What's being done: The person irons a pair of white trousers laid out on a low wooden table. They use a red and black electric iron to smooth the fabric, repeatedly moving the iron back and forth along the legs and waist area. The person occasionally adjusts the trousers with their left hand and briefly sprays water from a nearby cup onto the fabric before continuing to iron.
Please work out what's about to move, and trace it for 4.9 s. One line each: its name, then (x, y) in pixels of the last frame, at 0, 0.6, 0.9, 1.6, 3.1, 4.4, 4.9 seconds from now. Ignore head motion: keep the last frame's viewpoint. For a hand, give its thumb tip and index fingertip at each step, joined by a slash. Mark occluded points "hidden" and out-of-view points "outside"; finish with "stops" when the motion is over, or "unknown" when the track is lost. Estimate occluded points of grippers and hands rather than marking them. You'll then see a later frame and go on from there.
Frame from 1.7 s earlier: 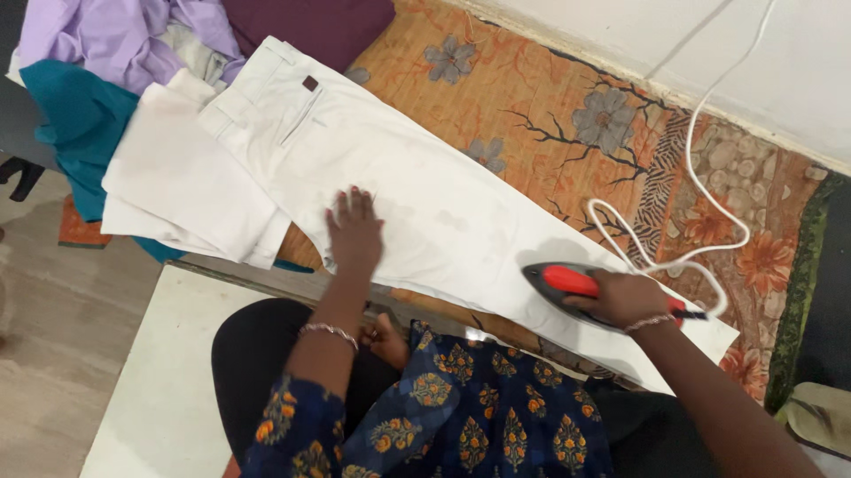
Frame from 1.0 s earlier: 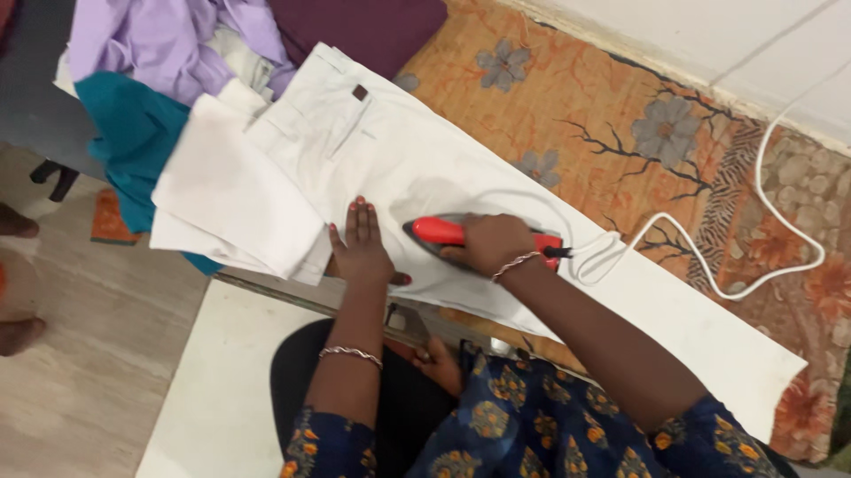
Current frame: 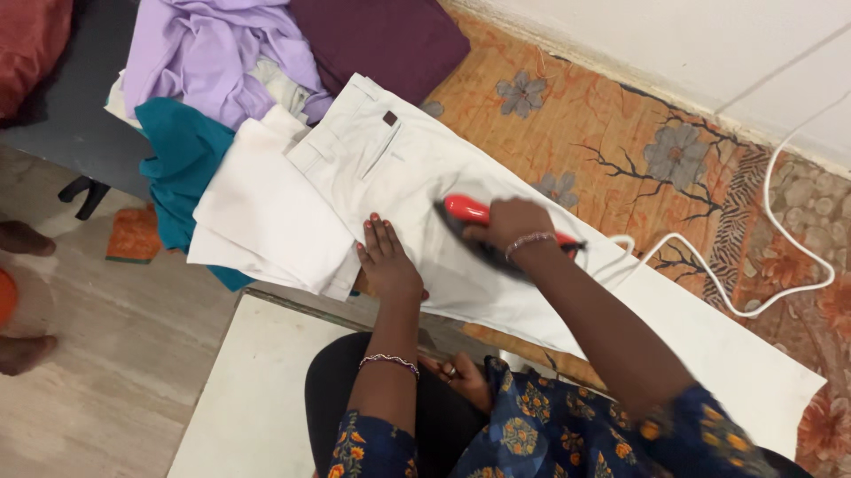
red and black electric iron: (499, 234) (501, 250) (588, 293) (671, 359) (789, 400) outside outside
left hand: (423, 291)/(383, 227) (414, 279)/(380, 223) (417, 288)/(380, 228) (408, 280)/(393, 221) (534, 346)/(517, 302) (552, 347)/(536, 296) (532, 368)/(517, 313)
right hand: (464, 240)/(498, 228) (477, 262)/(506, 245) (558, 297)/(593, 279) (648, 354)/(688, 348) (814, 391)/outside outside outside

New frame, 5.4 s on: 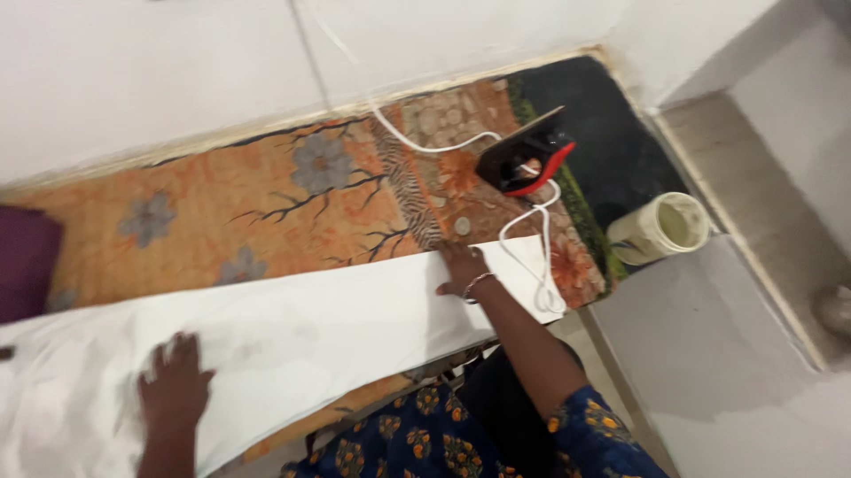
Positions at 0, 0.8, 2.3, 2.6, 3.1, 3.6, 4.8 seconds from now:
white trousers: (233, 358) (211, 390) (141, 385) (141, 385) (162, 362) (157, 339) (157, 339)
left hand: (219, 368)/(197, 330) (175, 349)/(167, 305) outside (247, 396)/(234, 379) (355, 349)/(356, 339) (327, 319)/(323, 294) (345, 328)/(309, 297)
right hand: (444, 292)/(445, 246) (453, 371)/(434, 348) (457, 326)/(454, 304) (455, 295)/(471, 281) (445, 270)/(454, 260) (347, 305)/(329, 292) (519, 251)/(511, 238)

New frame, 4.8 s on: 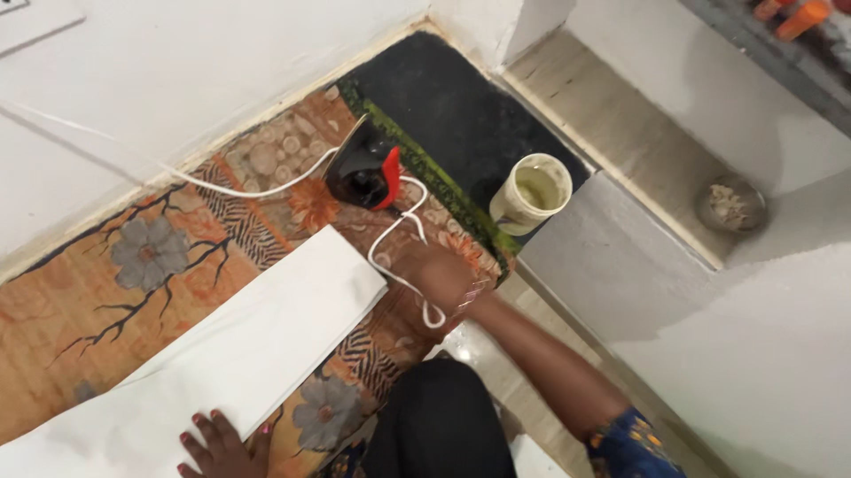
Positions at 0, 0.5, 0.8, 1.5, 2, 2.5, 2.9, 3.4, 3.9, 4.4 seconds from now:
left hand: (269, 422)/(213, 407) (273, 427)/(212, 420) (281, 427)/(226, 424) outside outside outside outside outside outside outside
right hand: (418, 279)/(405, 267) (521, 195)/(512, 191) (479, 195)/(474, 194) outside outside (274, 363)/(280, 365) (238, 392)/(230, 367) (209, 384)/(218, 342) (320, 279)/(301, 274) (302, 277)/(326, 242)

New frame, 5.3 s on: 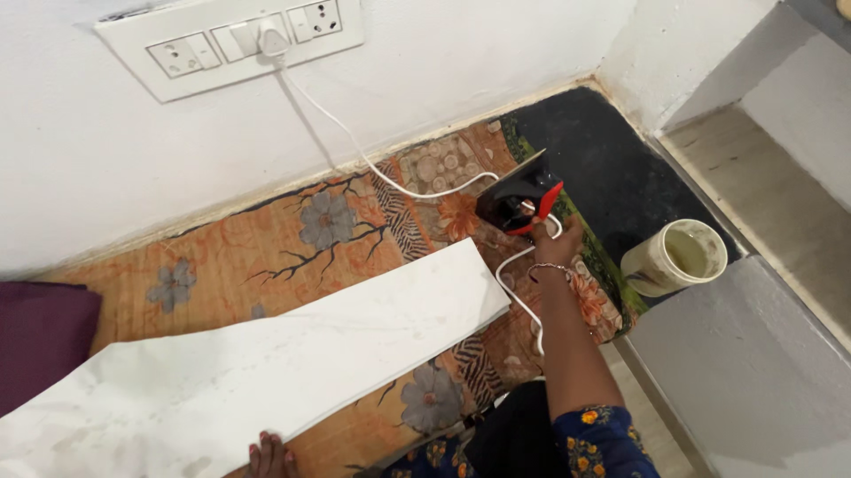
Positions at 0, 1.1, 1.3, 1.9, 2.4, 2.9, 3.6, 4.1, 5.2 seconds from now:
red and black electric iron: (521, 197) (490, 268) (491, 268) (495, 285) (506, 291) (505, 289) (468, 304) (475, 325) (376, 322)
left hand: (300, 437)/(290, 420) (314, 462)/(287, 442) (314, 466)/(286, 444) (301, 444)/(268, 433) (268, 457)/(227, 452) (269, 446)/(229, 442) (271, 447)/(231, 442) (265, 452)/(229, 443) (266, 450)/(221, 449)
right hand: (535, 219)/(569, 214) (462, 247)/(484, 241) (463, 246)/(487, 235) (460, 267)/(481, 256) (466, 270)/(486, 246) (468, 267)/(490, 251) (435, 283)/(461, 277) (429, 308)/(459, 301) (311, 357)/(320, 327)

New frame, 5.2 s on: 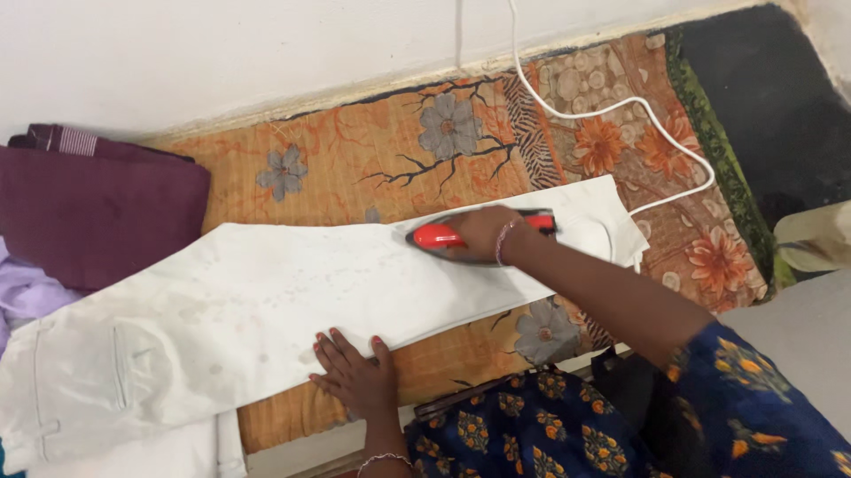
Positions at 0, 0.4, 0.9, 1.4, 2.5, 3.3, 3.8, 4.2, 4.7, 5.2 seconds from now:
red and black electric iron: (476, 238) (493, 263) (534, 260) (532, 270) (311, 297) (474, 321) (303, 347) (364, 358) (363, 366) (367, 367)
left hand: (376, 342)/(331, 333) (372, 342)/(328, 333) (374, 344)/(331, 336) (399, 317)/(375, 292) (313, 372)/(243, 352) (280, 356)/(227, 352) (215, 357)/(219, 353) (156, 399)/(183, 384) (151, 399)/(179, 376) (216, 372)/(239, 365)
right hand: (448, 258)/(451, 229) (463, 275)/(472, 246) (499, 268)/(512, 238) (484, 270)/(523, 249) (264, 312)/(311, 283) (430, 340)/(468, 301) (254, 375)/(303, 339) (327, 400)/(360, 351) (322, 402)/(359, 356) (328, 411)/(363, 363)

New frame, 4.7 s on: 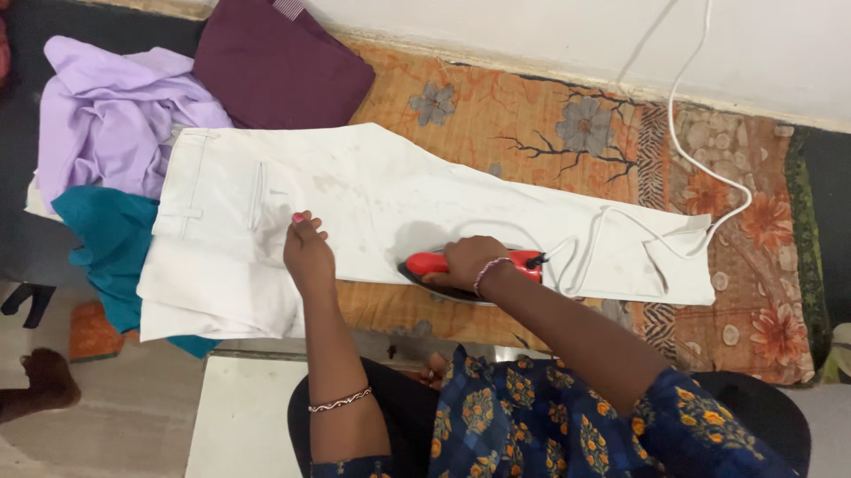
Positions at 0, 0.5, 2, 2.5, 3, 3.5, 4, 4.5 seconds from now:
red and black electric iron: (465, 271) (469, 273) (645, 305) outside outside outside outside outside
left hand: (298, 216)/(312, 214) (348, 222)/(355, 230) (469, 276)/(454, 244) (500, 291)/(479, 255) (712, 313)/(701, 272) (732, 325)/(728, 289) (657, 344)/(655, 312) (469, 263)/(445, 236)
right hand: (424, 284)/(459, 264) (428, 292)/(462, 270) (605, 305)/(636, 292) outside outside outside outside outside

